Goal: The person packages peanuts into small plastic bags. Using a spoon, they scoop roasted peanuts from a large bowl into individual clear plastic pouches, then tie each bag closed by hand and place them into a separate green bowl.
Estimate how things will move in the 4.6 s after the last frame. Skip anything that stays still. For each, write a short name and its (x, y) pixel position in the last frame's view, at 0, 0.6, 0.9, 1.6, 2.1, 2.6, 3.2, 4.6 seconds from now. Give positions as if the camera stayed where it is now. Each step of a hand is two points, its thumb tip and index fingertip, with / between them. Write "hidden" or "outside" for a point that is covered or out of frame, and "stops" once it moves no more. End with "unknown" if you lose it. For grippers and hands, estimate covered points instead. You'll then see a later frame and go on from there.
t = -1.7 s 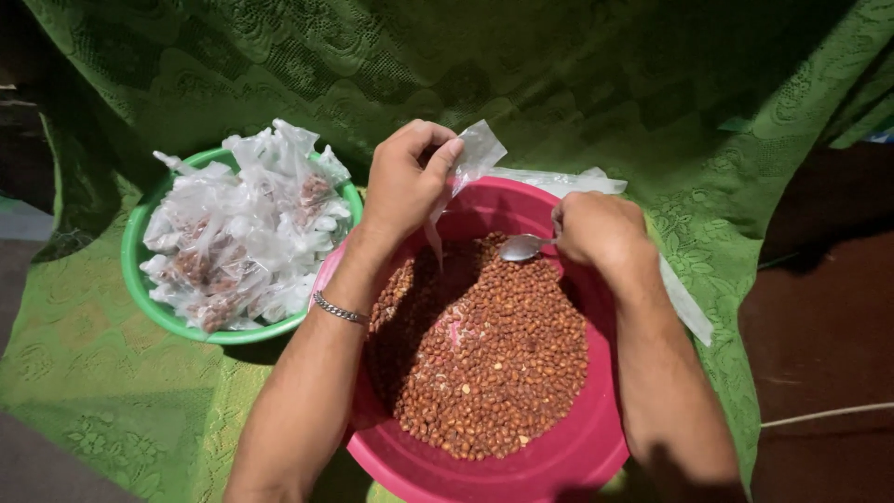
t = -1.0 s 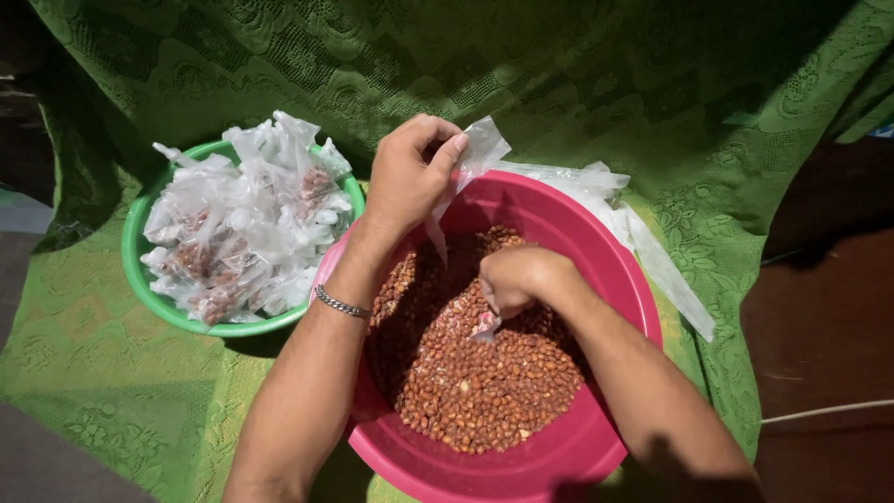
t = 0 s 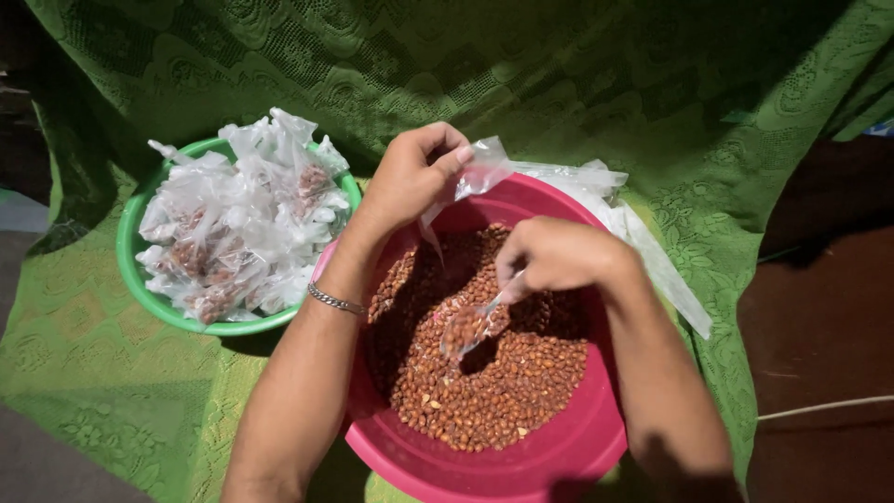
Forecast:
metal spoon: (487, 310) (552, 243) (560, 240) (557, 220) (585, 187) (590, 150) (564, 121) (537, 212)
clear plastic pouch: (454, 193) (438, 235) (444, 241) (463, 240) (473, 227) (478, 218) (472, 211) (478, 208)
left hand: (469, 151)/(470, 155) (466, 211)/(455, 219) (461, 222)/(459, 228) (499, 213)/(502, 218) (513, 194)/(512, 192) (513, 172)/(509, 173) (502, 154)/(498, 156) (502, 146)/(502, 151)
right hand: (501, 305)/(500, 296) (581, 243)/(579, 245) (584, 240)/(586, 244) (579, 217)/(588, 211) (643, 175)/(626, 184) (664, 143)/(644, 155) (570, 157)/(582, 136) (518, 180)/(522, 177)

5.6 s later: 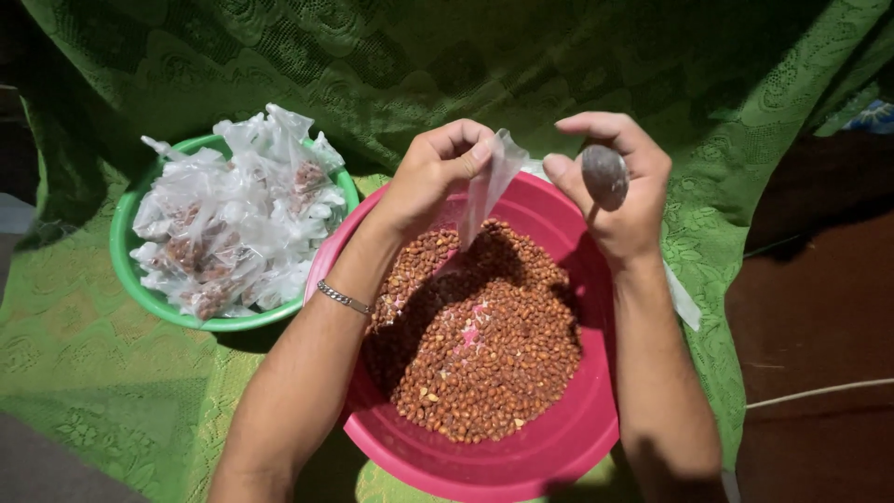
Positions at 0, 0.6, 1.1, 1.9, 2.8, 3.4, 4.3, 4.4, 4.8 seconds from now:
metal spoon: (603, 182) (507, 231) (448, 263) (431, 331) (655, 221) (632, 203) (635, 205) (587, 264) (506, 308)
clear plastic pouch: (482, 193) (445, 188) (448, 186) (458, 193) (497, 235) (504, 233) (490, 209) (491, 202) (495, 183)
left hand: (499, 145)/(500, 150) (465, 139)/(467, 139) (466, 129)/(467, 127) (485, 142)/(484, 143) (537, 202)/(534, 206) (542, 205)/(539, 203) (519, 165)/(520, 162) (512, 156)/(514, 154) (503, 141)/(504, 132)
right hand: (544, 160)/(559, 134) (523, 225)/(543, 237) (466, 260)/(474, 241) (438, 329)/(459, 311) (688, 226)/(726, 239) (652, 205)/(717, 205) (654, 221)/(696, 211) (598, 267)/(627, 266) (517, 287)/(532, 272)

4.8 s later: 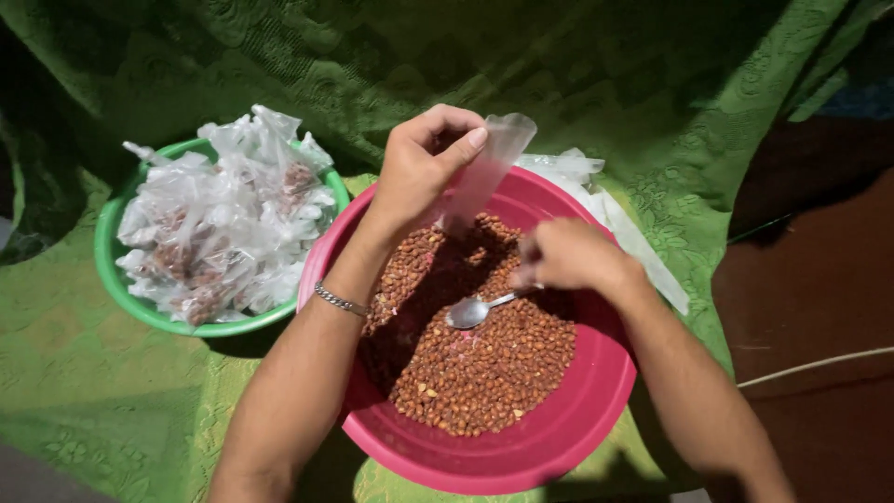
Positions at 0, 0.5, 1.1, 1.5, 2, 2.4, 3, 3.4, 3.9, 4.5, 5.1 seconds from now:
clear plastic pouch: (482, 177) (473, 173) (523, 141) (489, 189) (474, 183) (475, 184) (478, 215) (485, 224) (469, 202) (472, 181) (479, 184)
left hand: (488, 135)/(489, 126) (469, 98)/(499, 132) (496, 161)/(492, 193) (494, 181)/(482, 203) (469, 175)/(467, 187) (491, 183)/(502, 137) (483, 217)/(481, 211) (464, 216)/(459, 215) (478, 167)/(472, 168) (478, 176)/(481, 179) (482, 159)/(485, 158)
right hand: (507, 280)/(522, 265) (484, 154)/(482, 144) (582, 101)/(589, 94) (490, 196)/(473, 142) (494, 173)/(497, 192) (491, 162)/(490, 179) (489, 184)/(500, 197) (471, 200)/(479, 213) (468, 190)/(475, 202) (476, 178)/(475, 166) (483, 161)/(489, 173)

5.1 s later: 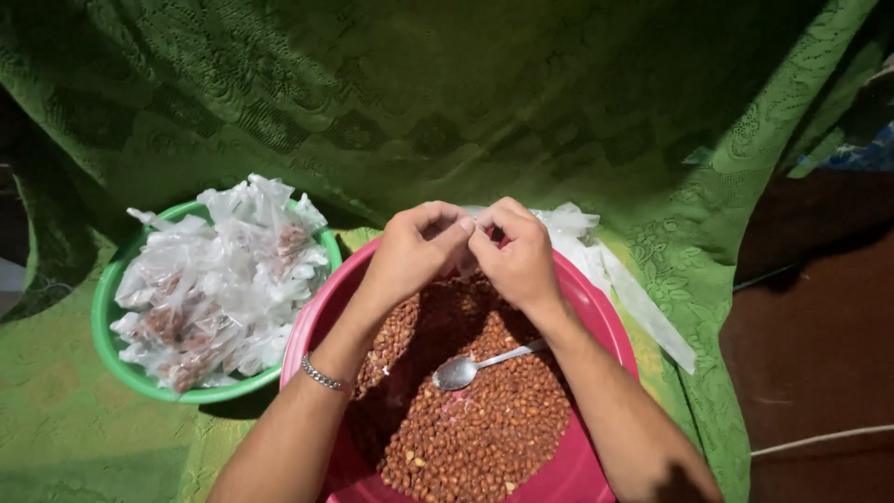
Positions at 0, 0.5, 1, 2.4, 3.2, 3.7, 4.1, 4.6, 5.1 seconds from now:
clear plastic pouch: (469, 247) (476, 248) (464, 251) (217, 203) (300, 220) stops
clear plastic pouch: (647, 310) (647, 310) (647, 310) (647, 310) (647, 310) (647, 310) (647, 310) (614, 250) (456, 245)
left hand: (471, 225)/(474, 223) (470, 236)/(480, 219) (447, 209)/(452, 204) (194, 198)/(178, 199) (480, 256)/(491, 232) (483, 263)/(484, 247) (474, 260)/(473, 249) (489, 251)/(485, 269) (441, 191)/(480, 219)
right hand: (472, 226)/(478, 238) (482, 234)/(481, 239) (465, 251)/(469, 256) (480, 221)/(478, 216) (540, 196)/(537, 191) (646, 278)/(654, 272) (631, 283)/(633, 271) (619, 246)/(622, 235) (474, 284)/(453, 282)

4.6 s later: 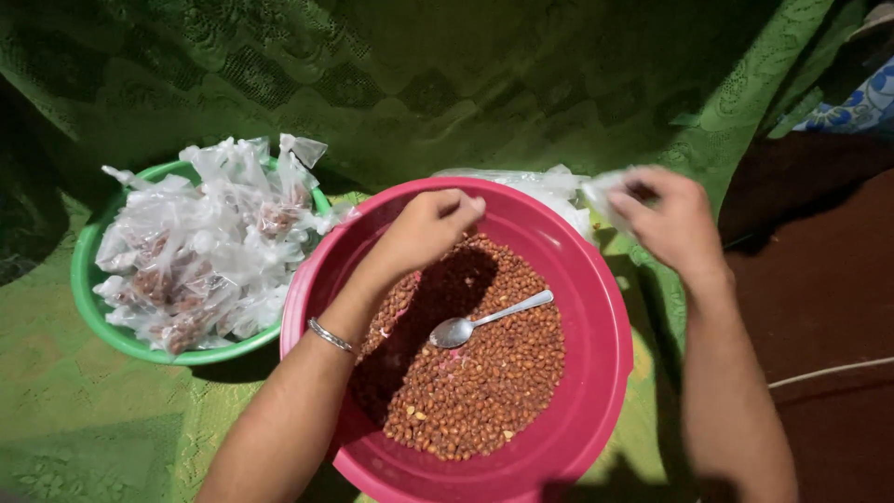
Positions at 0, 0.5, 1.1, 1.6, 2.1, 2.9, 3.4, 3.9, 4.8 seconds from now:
metal spoon: (485, 320) (485, 320) (485, 320) (483, 322) (480, 325) (474, 295) (449, 331) (469, 314) (555, 237)
clear plastic pouch: (610, 200) (455, 184) (420, 234) (415, 222) (422, 221) (413, 223) (411, 225) (419, 238) (433, 248)
left hand: (484, 208)/(480, 227) (437, 144)/(476, 175) (446, 171)/(444, 162) (437, 179)/(439, 176) (442, 185)/(438, 178) (442, 180)/(439, 175) (444, 183)/(442, 175) (456, 203)/(457, 205) (484, 239)/(474, 235)
right hand: (609, 203)/(612, 193) (472, 239)/(452, 236) (449, 258)/(433, 250) (504, 325)/(506, 311) (502, 319)/(501, 320) (497, 296)/(494, 292) (467, 329)/(473, 326) (490, 307)/(503, 304) (580, 230)/(592, 241)

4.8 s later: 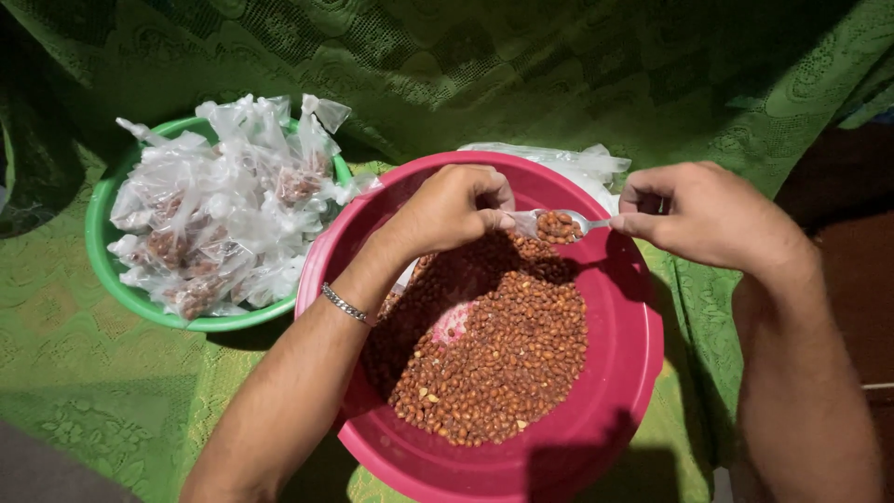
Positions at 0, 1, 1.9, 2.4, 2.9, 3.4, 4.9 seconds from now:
metal spoon: (592, 225) (576, 197) (570, 160) (588, 139) (480, 263) (453, 283) (599, 182)
clear plastic pouch: (468, 235) (469, 225) (471, 201) (460, 196) (440, 209) (443, 211) (465, 214)
left hand: (514, 222)/(504, 216) (519, 197)/(514, 202) (510, 167)/(503, 171) (490, 146)/(486, 146) (492, 154)/(486, 152) (488, 154)/(484, 154) (507, 180)/(496, 183)
right hand: (622, 219)/(634, 233) (600, 187)/(611, 193) (606, 158)/(613, 156) (610, 155)/(628, 143) (497, 262)/(503, 253) (468, 285)/(473, 274) (618, 183)/(633, 197)

